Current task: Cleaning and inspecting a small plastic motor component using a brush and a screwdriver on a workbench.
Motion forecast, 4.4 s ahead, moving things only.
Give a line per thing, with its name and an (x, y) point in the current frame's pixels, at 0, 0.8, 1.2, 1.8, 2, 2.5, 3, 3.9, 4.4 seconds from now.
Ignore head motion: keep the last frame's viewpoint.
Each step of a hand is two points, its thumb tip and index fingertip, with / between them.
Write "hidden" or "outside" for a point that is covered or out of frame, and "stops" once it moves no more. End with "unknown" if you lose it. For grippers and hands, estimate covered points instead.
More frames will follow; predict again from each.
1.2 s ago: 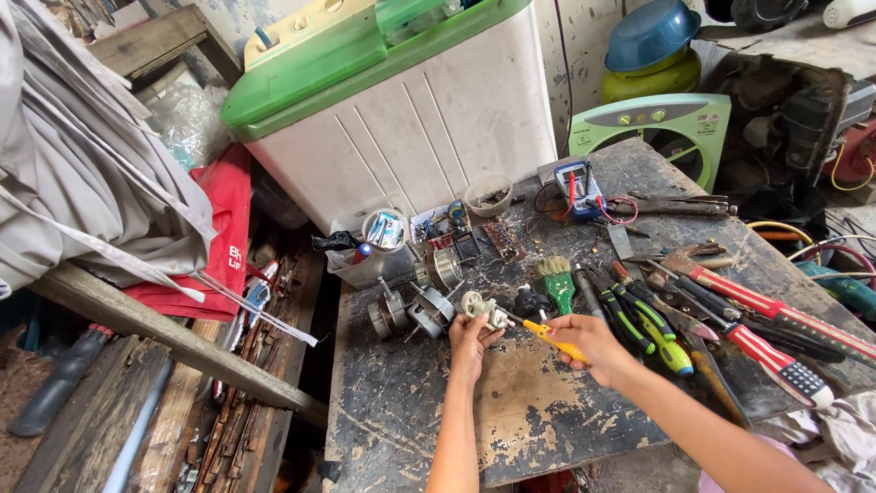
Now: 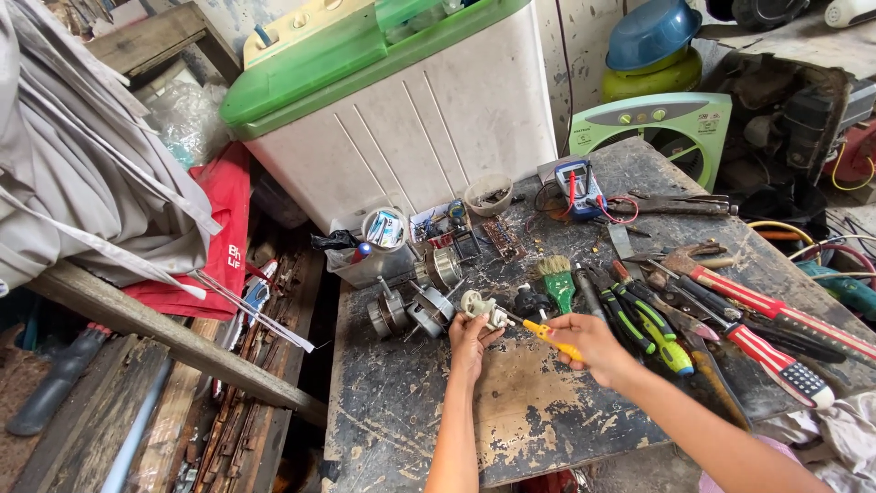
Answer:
right hand: (550, 333)/(551, 328) (550, 330)/(552, 330) (544, 343)/(540, 334) (540, 348)/(537, 342) (554, 330)/(554, 330) (546, 344)/(543, 332) (543, 347)/(541, 340) (553, 328)/(554, 331) (549, 335)/(550, 330)

